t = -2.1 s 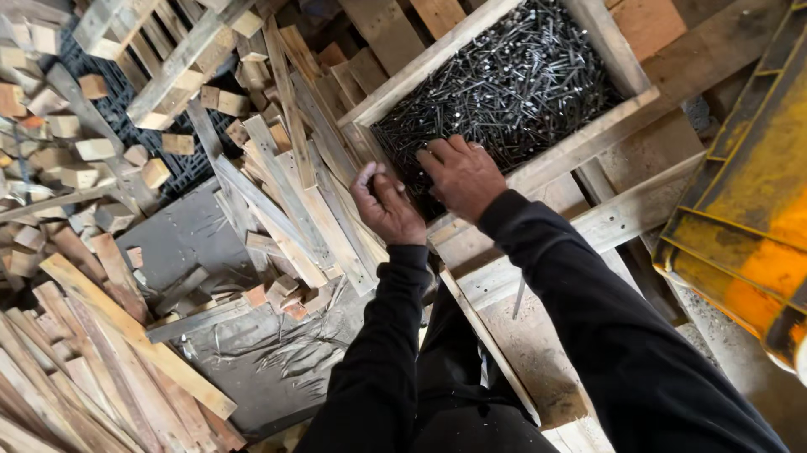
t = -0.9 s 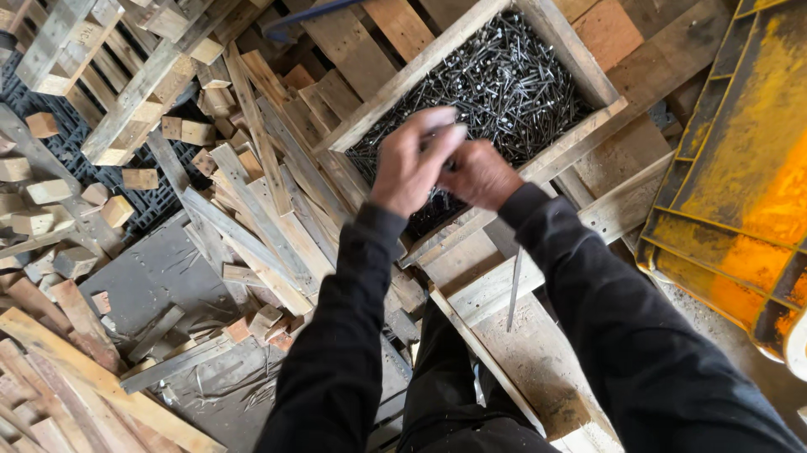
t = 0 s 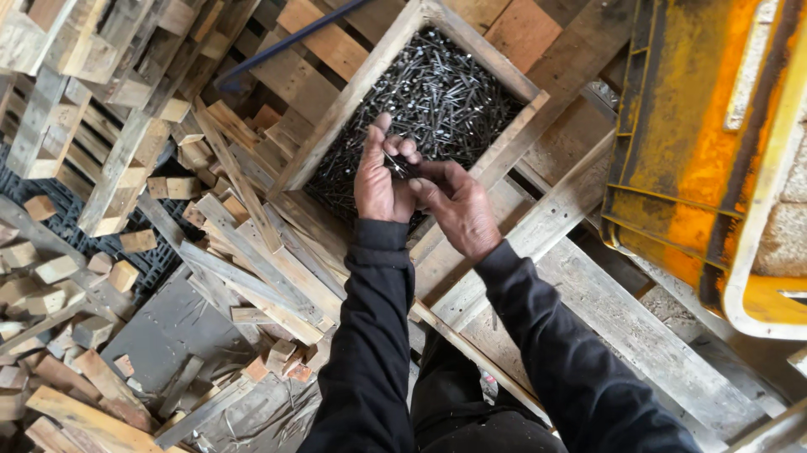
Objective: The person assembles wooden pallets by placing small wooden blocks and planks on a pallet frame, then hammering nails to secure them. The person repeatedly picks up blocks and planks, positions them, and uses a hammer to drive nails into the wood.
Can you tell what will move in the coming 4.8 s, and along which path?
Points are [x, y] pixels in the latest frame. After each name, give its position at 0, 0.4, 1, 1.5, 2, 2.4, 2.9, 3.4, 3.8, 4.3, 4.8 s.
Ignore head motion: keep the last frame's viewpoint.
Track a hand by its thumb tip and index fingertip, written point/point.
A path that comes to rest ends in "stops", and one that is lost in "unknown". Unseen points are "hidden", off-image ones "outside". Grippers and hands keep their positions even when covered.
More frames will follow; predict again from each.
bunch of metal nails: [398, 165] [454, 233] outside outside outside outside outside outside outside outside outside
left hand: [363, 127]/[386, 113] [414, 167]/[441, 167] outside outside outside outside outside outside outside outside outside
right hand: [421, 184]/[418, 175] [463, 254]/[467, 241] outside outside outside outside outside outside outside outside outside

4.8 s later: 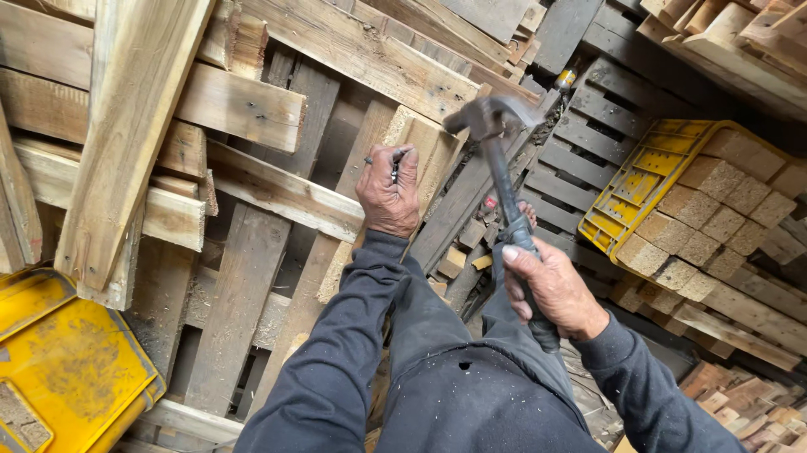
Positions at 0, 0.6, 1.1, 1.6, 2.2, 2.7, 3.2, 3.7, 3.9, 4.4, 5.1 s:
bunch of metal nails: [395, 165] [406, 109] [402, 109] [400, 149] [415, 137] [361, 127] [357, 130] [354, 125] [347, 125] [378, 197] [394, 174]
claw hammer with black grip: [507, 201] [447, 273] [439, 253] [486, 225] [514, 203] [568, 209] [720, 303] [552, 201] [516, 172] [489, 199] [479, 220]
long pale wooden plank: [366, 258] [370, 271] [368, 269] [345, 279] stops
left hand: [415, 152]/[407, 149] [434, 136]/[432, 129] [434, 137]/[431, 126] [429, 140]/[420, 135] [437, 140]/[434, 124] [363, 113]/[360, 97] [354, 109]/[347, 94] [358, 95]/[362, 102] [358, 90]/[362, 105] [365, 169]/[375, 172] [421, 161]/[417, 150]
right hand: [510, 249]/[510, 263] [460, 326]/[471, 314] [451, 303]/[466, 296] [479, 277]/[487, 281] [502, 265]/[504, 263] [520, 265]/[510, 262] [555, 271]/[571, 263] [507, 237]/[514, 237] [513, 249]/[517, 252] [491, 265]/[497, 267] [486, 283]/[493, 284]

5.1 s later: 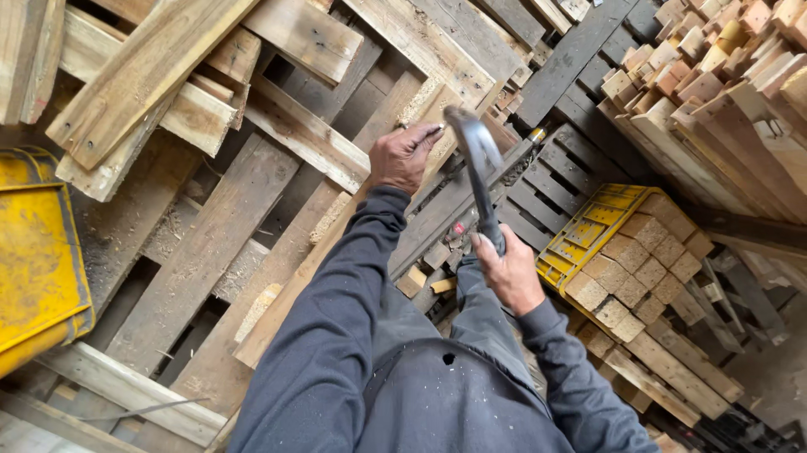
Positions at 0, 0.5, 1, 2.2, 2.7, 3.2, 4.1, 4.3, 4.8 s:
bunch of metal nails: [414, 141] [374, 125] [370, 119] hidden hidden hidden hidden hidden hidden
claw hammer with black grip: [480, 189] [480, 189] [480, 196] [491, 146] [490, 129] [451, 142] [460, 147] [422, 226] [352, 213]
long pale wooden plank: [343, 226] [343, 226] [343, 226] [343, 226] [343, 226] [355, 215] [366, 212] [362, 211] [365, 205]
left hand: [439, 133]/[437, 124] [379, 107]/[378, 107] [373, 100]/[372, 99] [464, 155]/[439, 136] [427, 198]/[407, 191] [367, 248]/[312, 215] [371, 245]/[322, 210] [369, 243]/[317, 210] [376, 241]/[323, 207]
right hand: [479, 243]/[483, 249] [504, 219]/[508, 224] [484, 225]/[489, 237] [497, 190]/[506, 204] [497, 171]/[506, 177] [469, 181]/[498, 168] [473, 209]/[481, 206] [441, 271]/[448, 270] [384, 250]/[407, 249]

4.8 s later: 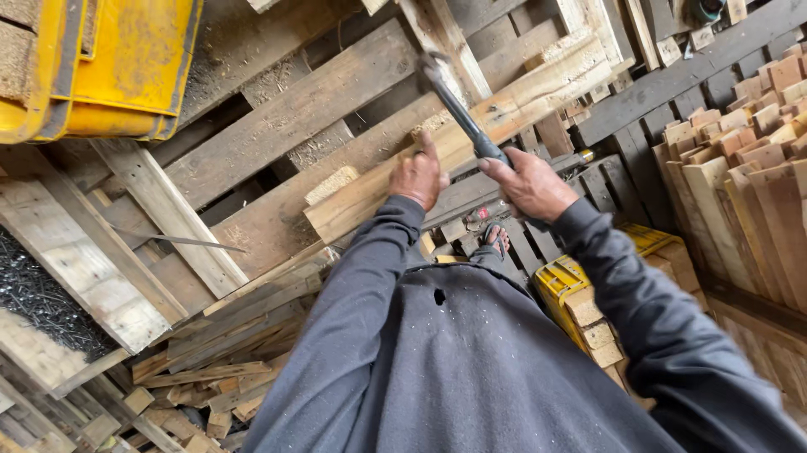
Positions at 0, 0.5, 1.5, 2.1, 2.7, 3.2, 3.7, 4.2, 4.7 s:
bunch of metal nails: hidden hidden hidden hidden [426, 145] [429, 155] [423, 164] [420, 174] [412, 182]
claw hammer with black grip: [469, 126] [494, 139] [450, 219] [457, 228] [514, 176] [517, 181] stops
left hand: [449, 177]/[417, 125] [450, 179]/[419, 128] [440, 183]/[410, 131] [445, 177]/[415, 131] [426, 128]/[437, 119] [437, 139]/[438, 140] [427, 137]/[435, 140] [421, 149]/[430, 150] [430, 172]/[424, 189]
right hand: [486, 168]/[498, 180] [509, 190]/[517, 201] [469, 245]/[482, 229] [491, 257]/[496, 234] [505, 224]/[505, 233] stops

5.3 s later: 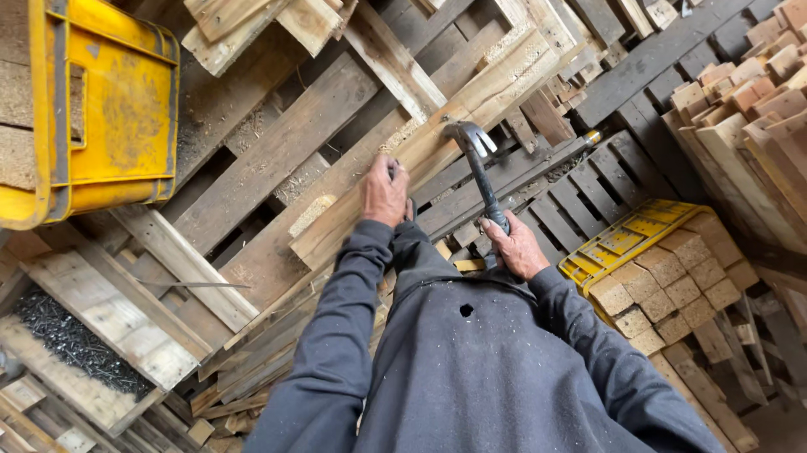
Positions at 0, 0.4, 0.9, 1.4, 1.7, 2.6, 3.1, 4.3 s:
bunch of metal nails: [392, 170] [411, 143] [415, 146] [416, 148] [415, 150] [375, 124] [370, 121] [364, 124]
claw hammer with black grip: [484, 185] [486, 185] [490, 186] [505, 185] [486, 181] [482, 173] [483, 173] [492, 175]
left hand: [402, 164]/[396, 167] [423, 138]/[421, 132] [433, 143]/[430, 134] [433, 144]/[431, 135] [436, 145]/[433, 136] [377, 117]/[370, 105] [367, 108]/[365, 100] [359, 104]/[361, 107]
right hand: [484, 223]/[489, 231] [487, 229]/[490, 234] [491, 237]/[498, 243] [502, 243]/[506, 242] [496, 233]/[505, 244] [499, 215]/[506, 212] [501, 208]/[507, 218] [494, 226]/[499, 229]

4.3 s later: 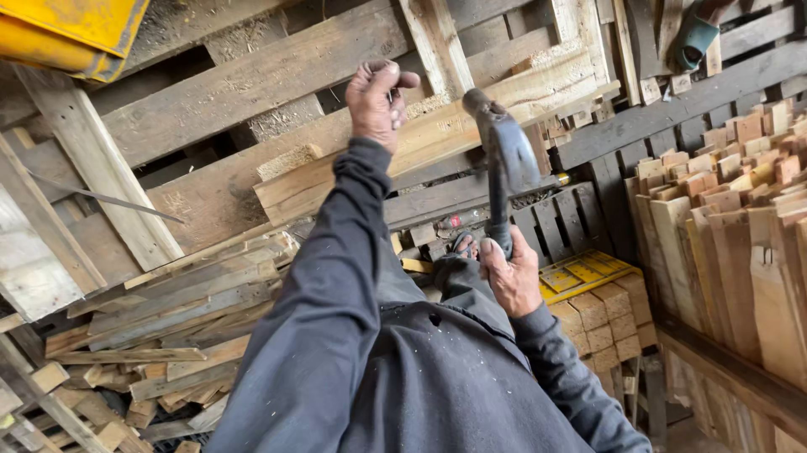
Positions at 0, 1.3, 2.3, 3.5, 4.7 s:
bunch of metal nails: [388, 91] [397, 148] [363, 104] hidden hidden
claw hammer with black grip: [498, 189] [474, 201] [659, 222] [451, 72] [402, 14]
long pale wooden plank: [426, 136] [426, 136] [426, 136] [426, 136] [433, 119]
left hand: [392, 66]/[391, 71] [421, 149]/[419, 141] [373, 89]/[369, 90] [343, 67]/[357, 93] [275, 185]/[269, 182]
right hand: [486, 240]/[487, 245] [462, 252]/[460, 257] [547, 227]/[525, 229] [465, 138]/[482, 142] [332, 195]/[323, 137]

